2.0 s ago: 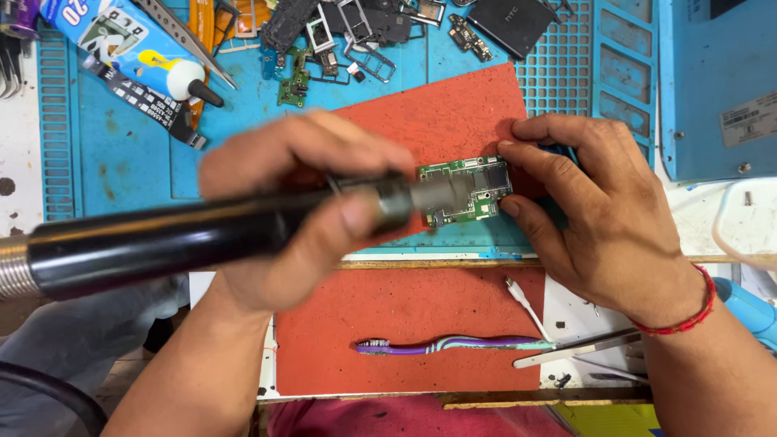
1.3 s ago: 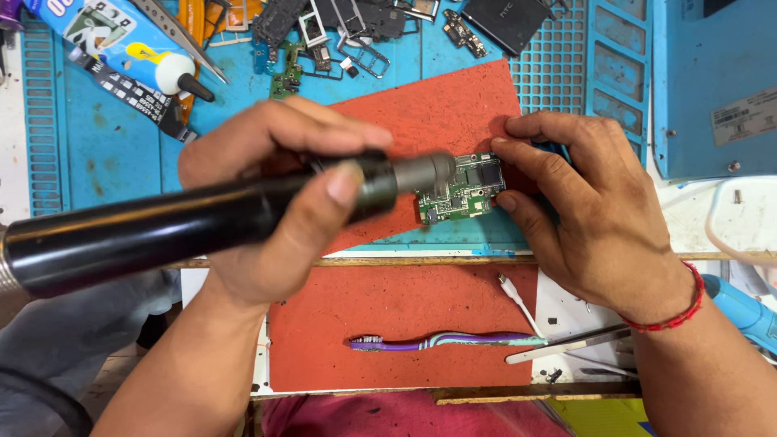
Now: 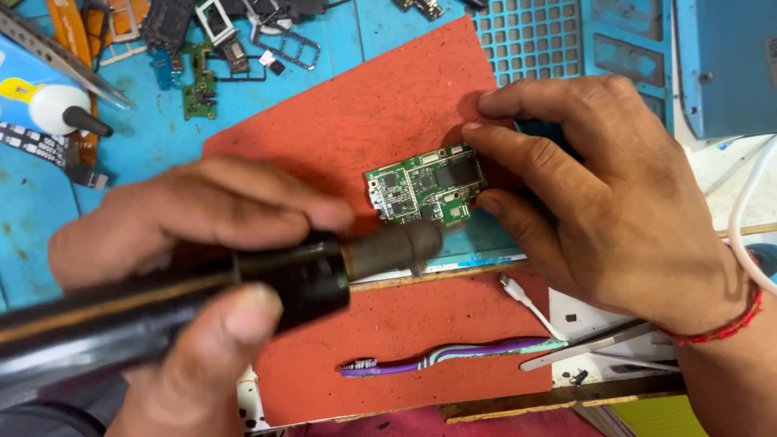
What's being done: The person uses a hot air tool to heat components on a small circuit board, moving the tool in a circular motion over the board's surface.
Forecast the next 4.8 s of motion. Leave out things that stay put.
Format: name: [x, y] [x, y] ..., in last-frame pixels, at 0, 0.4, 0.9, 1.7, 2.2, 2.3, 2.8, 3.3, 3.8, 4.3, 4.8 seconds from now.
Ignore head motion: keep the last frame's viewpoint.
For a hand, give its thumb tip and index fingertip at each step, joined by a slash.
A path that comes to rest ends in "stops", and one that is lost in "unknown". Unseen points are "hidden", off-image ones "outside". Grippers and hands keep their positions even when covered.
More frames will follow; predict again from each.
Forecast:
black hot air gun: [158, 313] [227, 235] [89, 354] [149, 305] [138, 310] [155, 325] [143, 321] [135, 317] [108, 298] [92, 297] [112, 311]
green circuit board with large black chip: [426, 188] [430, 191] [424, 221] [445, 212] [448, 201] [446, 193] [442, 186] [442, 183] [437, 178] [437, 167] [439, 169]
left hand: [261, 263]/[273, 218] [191, 239]/[237, 198] [214, 296]/[242, 247] [282, 256]/[304, 225] [293, 255]/[308, 210] [293, 264]/[313, 222] [276, 252]/[298, 211] [270, 236]/[286, 190] [261, 230]/[273, 185] [273, 238]/[279, 187] [274, 260]/[288, 198]
right hand: [488, 199]/[474, 127] [500, 196]/[488, 140] [490, 230]/[478, 182] [500, 218]/[486, 152] [503, 209]/[490, 144] [505, 207]/[493, 141] [502, 202]/[489, 128] [503, 194]/[494, 122] [497, 191]/[488, 117] [501, 184]/[491, 109] [500, 176]/[487, 103]

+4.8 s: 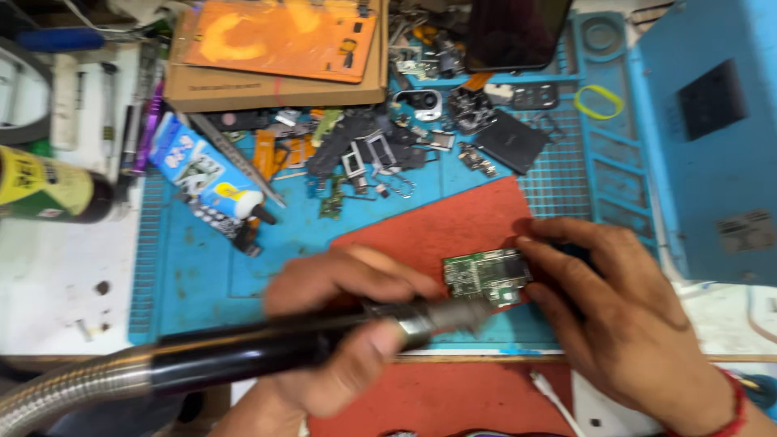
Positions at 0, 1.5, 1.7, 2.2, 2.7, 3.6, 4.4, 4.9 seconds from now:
black hot air gun: [287, 344] [294, 350] [302, 362] [284, 367] [292, 366] [289, 337] [298, 351] [257, 337]
left hand: [392, 322]/[398, 284] [394, 314]/[393, 275] [398, 336]/[400, 293] [393, 329]/[392, 296] [398, 339]/[397, 302] [404, 323]/[404, 291] [408, 321]/[402, 286] [360, 299]/[370, 282]
right hand: [530, 287]/[521, 237] [527, 296]/[518, 246] stops

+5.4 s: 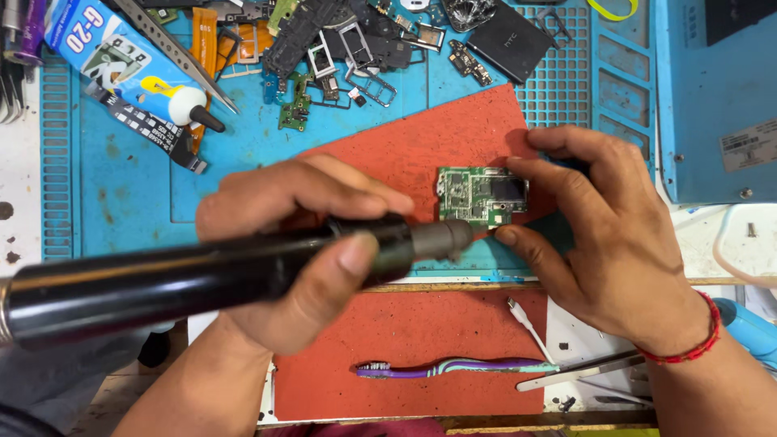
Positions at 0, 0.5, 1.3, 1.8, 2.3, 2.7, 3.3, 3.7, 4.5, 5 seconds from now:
black hot air gun: [216, 274] [210, 258] [223, 272] [233, 277] [226, 260] [234, 278] [208, 257] [222, 265] [202, 250] [202, 260]
green circuit board with large black chip: [482, 197] [489, 195] [489, 195] [492, 196] [490, 186] [480, 186] [483, 188] [484, 187] [488, 186] [488, 182]
left hand: [369, 229]/[367, 206] [351, 207]/[356, 195] [370, 209]/[368, 183] [367, 224]/[370, 198] [354, 217]/[362, 192] [365, 222]/[364, 196] [354, 212]/[354, 195] [341, 198]/[338, 174] [337, 200]/[344, 185] [341, 209]/[347, 189]
right hand: [505, 229]/[519, 156] [541, 261]/[557, 210] [598, 364]/[638, 305] [507, 236]/[511, 154] [518, 225]/[529, 148] [511, 222]/[529, 140] [518, 220]/[527, 140] [516, 218]/[523, 143] [516, 220]/[530, 148] [529, 213]/[540, 142]

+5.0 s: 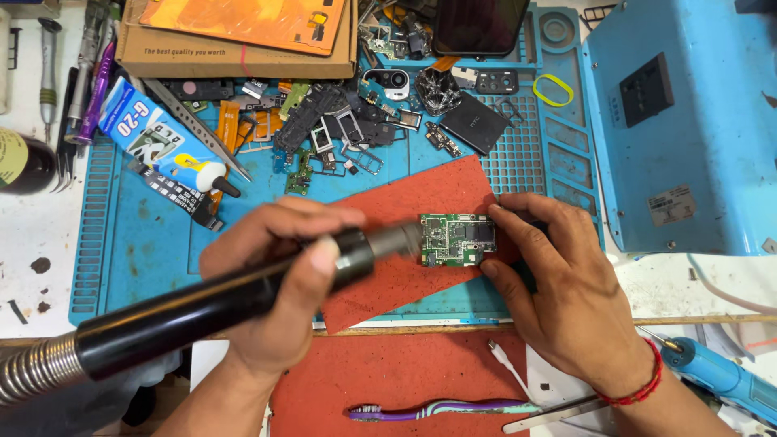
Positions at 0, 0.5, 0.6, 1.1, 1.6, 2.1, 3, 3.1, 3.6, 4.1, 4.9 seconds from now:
black hot air gun: [228, 300] [239, 305] [254, 311] [247, 319] [239, 298] [225, 301] [258, 304] [254, 313] [261, 330] [260, 320] [256, 296]
green circuit board with large black chip: [458, 239] [454, 249] [455, 253] [451, 248] [448, 245] [448, 245] [447, 248] [444, 244] [440, 249] stops
left hand: [339, 259]/[343, 244] [349, 270]/[352, 251] [350, 258]/[352, 247] [351, 276]/[357, 256] [344, 251]/[344, 234] [332, 257]/[337, 236] [361, 271]/[358, 237] [369, 297]/[368, 257] [378, 305]/[380, 259] [375, 286]/[374, 249] [373, 286]/[375, 249]
right hand: [493, 265]/[496, 208] [499, 258]/[493, 216] [500, 256]/[492, 216] [498, 256]/[490, 214] [493, 254]/[484, 210] [493, 257]/[485, 213] [490, 263]/[482, 216] stops

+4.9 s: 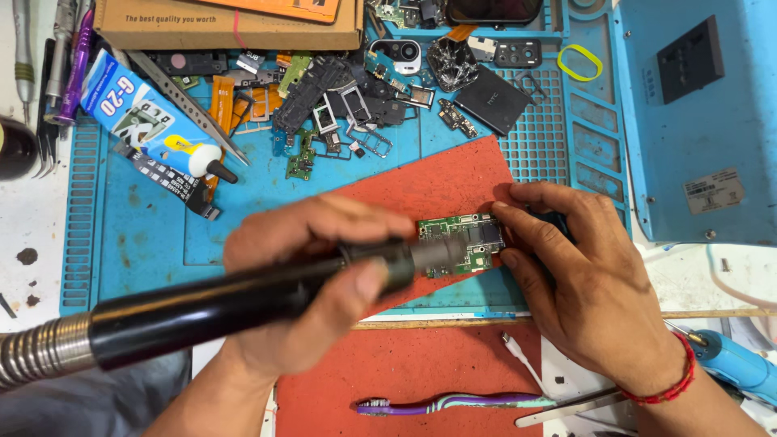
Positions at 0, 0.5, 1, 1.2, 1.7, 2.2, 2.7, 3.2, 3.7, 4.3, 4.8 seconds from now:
black hot air gun: [255, 299] [226, 316] [254, 321] [252, 317] [248, 332] [249, 323] [244, 325] [248, 334] [249, 332] [257, 318] [263, 316]
green circuit board with large black chip: [461, 244] [465, 242] [469, 232] [471, 234] [473, 230] [467, 228] [463, 227] [462, 231] [463, 231] [462, 239] [458, 242]
left hand: [387, 287]/[388, 243] [362, 273]/[364, 244] [366, 280]/[367, 255] [370, 279]/[371, 250] [355, 285]/[355, 250] [354, 275]/[357, 250] [356, 272]/[359, 243] [361, 282]/[364, 252] [361, 279]/[360, 249] [386, 306]/[376, 264] [394, 300]/[390, 252]
right hand: [507, 257]/[500, 206] [508, 249]/[504, 197] [493, 267]/[501, 200] [496, 270]/[505, 201] [506, 265]/[507, 202] [511, 256]/[508, 205] [508, 252]/[507, 201] [509, 253]/[506, 205] [508, 254]/[503, 204] [502, 259]/[495, 211] [502, 262]/[495, 211]

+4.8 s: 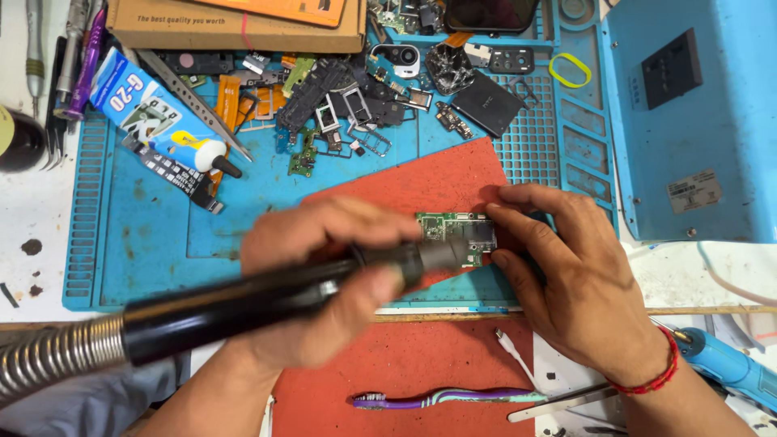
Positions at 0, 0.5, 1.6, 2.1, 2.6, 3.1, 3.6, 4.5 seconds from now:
black hot air gun: [274, 299] [278, 303] [229, 284] [228, 289] [216, 283] [219, 283] [228, 287] [255, 282]
left hand: [399, 285]/[394, 242] [397, 290]/[397, 245] [342, 251]/[350, 227] [363, 257]/[362, 231] [349, 246]/[349, 236] [352, 246]/[355, 229] [356, 250]/[359, 230] [376, 263]/[373, 237]

